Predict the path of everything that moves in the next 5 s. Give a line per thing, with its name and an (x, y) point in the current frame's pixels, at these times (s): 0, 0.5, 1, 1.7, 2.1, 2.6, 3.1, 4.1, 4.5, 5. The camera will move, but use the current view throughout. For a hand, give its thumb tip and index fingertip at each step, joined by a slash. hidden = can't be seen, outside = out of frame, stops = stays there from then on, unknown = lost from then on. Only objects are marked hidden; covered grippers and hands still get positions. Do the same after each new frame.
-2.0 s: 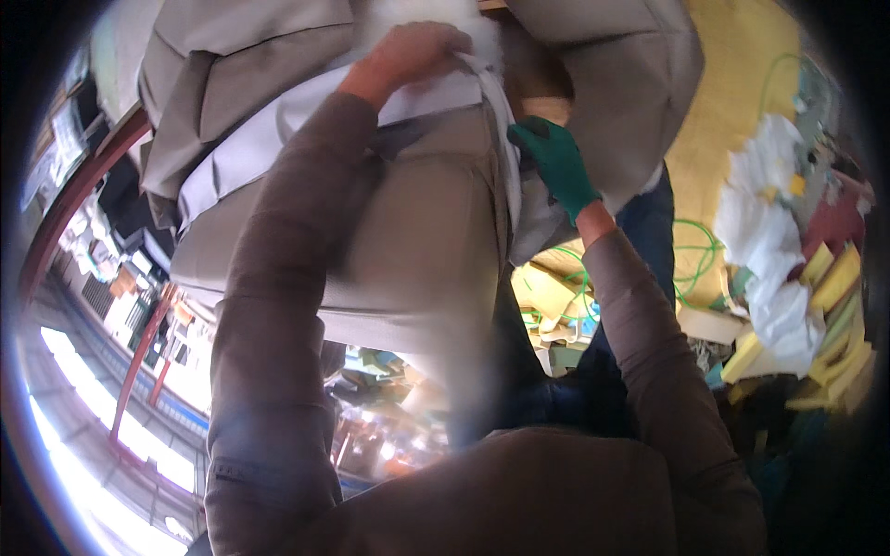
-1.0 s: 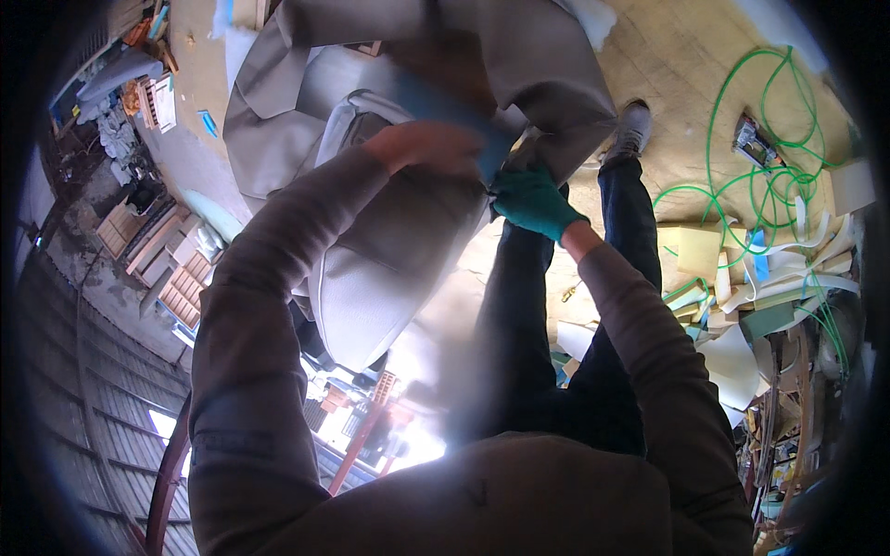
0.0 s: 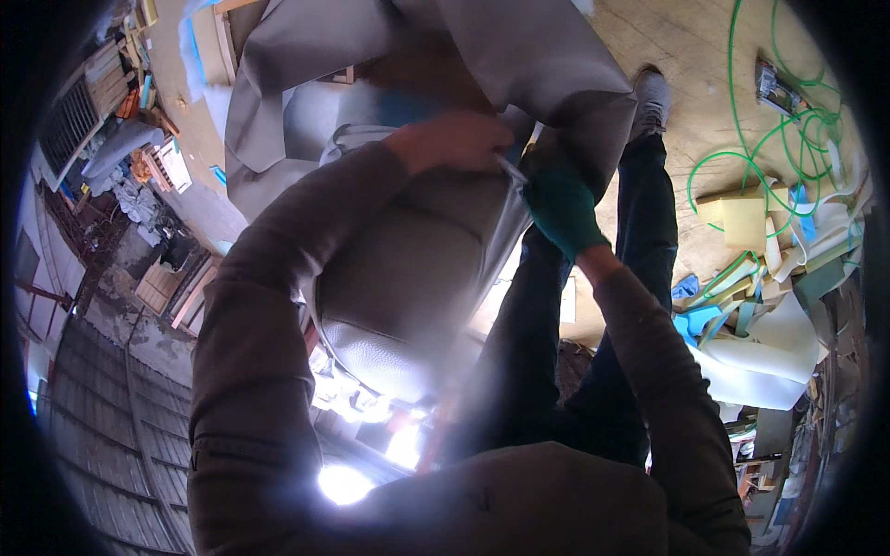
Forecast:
taupe leather upholstery cover: (417, 208) (411, 218) (411, 228) (425, 225) (421, 209) (418, 236) (400, 249) (432, 220) (439, 217) (449, 203)
left hand: (497, 161)/(498, 149) (482, 179)/(486, 166) (494, 167)/(497, 157) (500, 147)/(502, 136) (359, 189)/(344, 136) (365, 185)/(353, 171) (376, 231)/(359, 213) (393, 161)/(389, 146) (401, 146)/(398, 142) (406, 140)/(405, 137)
right hand: (525, 183)/(531, 182) (509, 207)/(511, 199) (505, 178)/(514, 182) (521, 171)/(521, 147) (457, 142)/(434, 99) (457, 130)/(445, 98) (452, 160)/(438, 145) (447, 123)/(446, 109) (435, 118)/(443, 100) (440, 111)/(449, 100)

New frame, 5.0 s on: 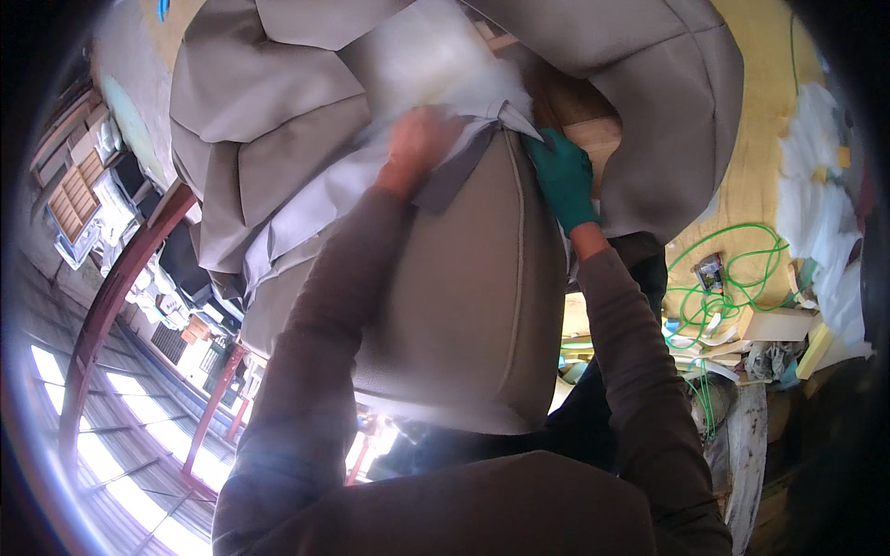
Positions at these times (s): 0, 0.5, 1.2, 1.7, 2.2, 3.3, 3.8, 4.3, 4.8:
taupe leather upholstery cover: (466, 222) (457, 207) (463, 202) (453, 208) (449, 213) (441, 197) (423, 223) (424, 238) (412, 212)
left hand: (462, 128)/(456, 119) (472, 94)/(451, 93) (472, 96)/(485, 92) (483, 90)/(465, 89) (464, 79)/(448, 80) (494, 62)/(497, 51) (530, 208)/(531, 198) (540, 220)/(542, 209) (547, 164)/(558, 156)
right hand: (529, 143)/(536, 135) (527, 127)/(535, 129) (532, 124)/(528, 122) (554, 224)/(562, 205) (544, 275)/(549, 259) (544, 233)/(545, 231) (519, 230)/(523, 222) (529, 223)/(525, 228) (549, 233)/(550, 239)

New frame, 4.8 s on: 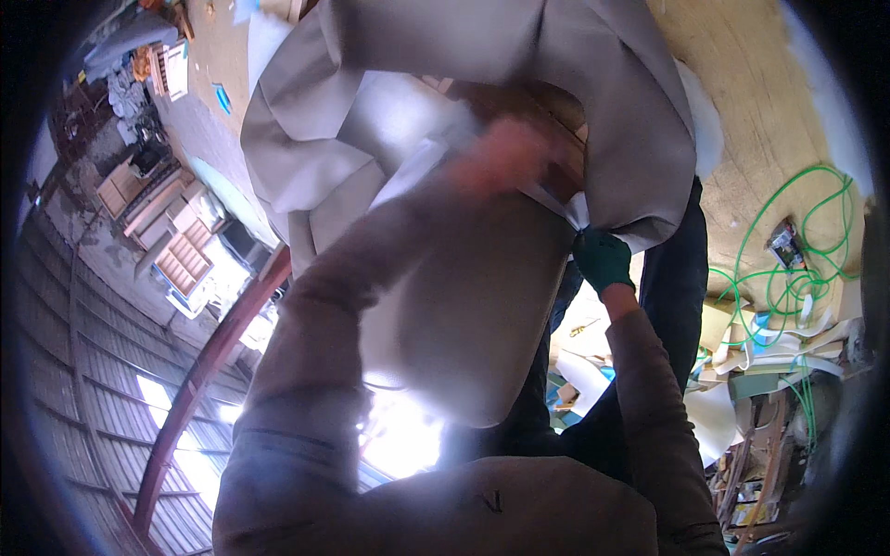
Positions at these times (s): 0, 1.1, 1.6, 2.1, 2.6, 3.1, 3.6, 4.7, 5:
taupe leather upholstery cover: (445, 243) (469, 224) (483, 215) (475, 203) (478, 204) (474, 205) stops
left hand: (537, 172)/(548, 161) (442, 154)/(445, 135) (445, 144)/(448, 129) (442, 126)/(446, 116) (461, 113)/(467, 104) (414, 131)/(397, 107) (458, 113)/(458, 100) (458, 119)/(469, 109) (464, 116)/(477, 102)
right hand: (578, 239)/(584, 245) (511, 136)/(516, 134) (506, 133)/(521, 135) (499, 127)/(509, 121) (494, 115)/(496, 112) (503, 110)/(498, 113) (493, 125)/(498, 113) (497, 121)/(498, 118) (499, 119)/(495, 124)

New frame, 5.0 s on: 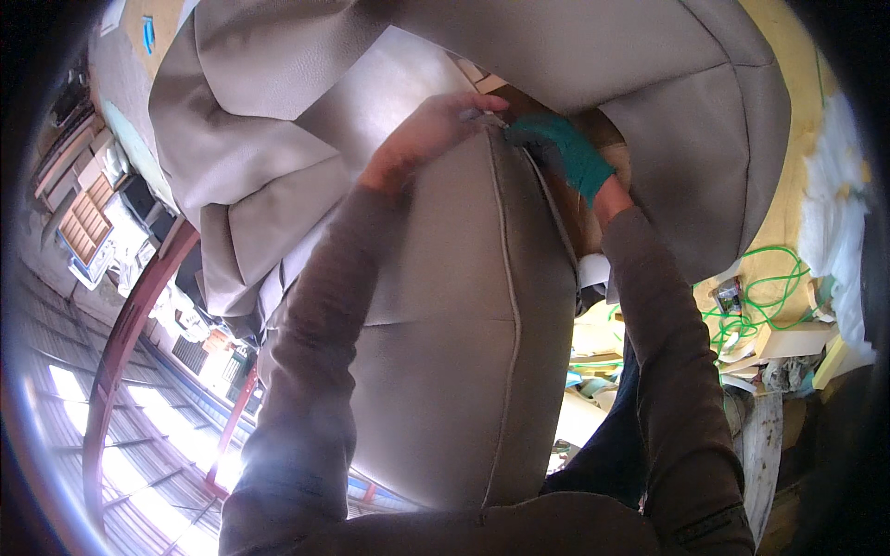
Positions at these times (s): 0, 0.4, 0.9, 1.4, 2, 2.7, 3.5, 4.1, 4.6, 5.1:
left hand: (480, 122)/(501, 108) (476, 124)/(500, 106) (478, 132)/(511, 113) (469, 137)/(497, 115) (474, 135)/(488, 114) (468, 151)/(466, 131) (497, 109)/(504, 117) (508, 120)/(504, 100) (516, 107)/(520, 106) (460, 151)/(473, 115)
right hand: (513, 133)/(503, 135) (516, 138)/(502, 135) (517, 137)/(502, 136) (519, 139)/(507, 139) (517, 148)/(519, 143) (501, 163)/(507, 156) (510, 154)/(505, 140) (510, 156)/(510, 145) (480, 156)/(500, 138) (519, 167)/(514, 149)

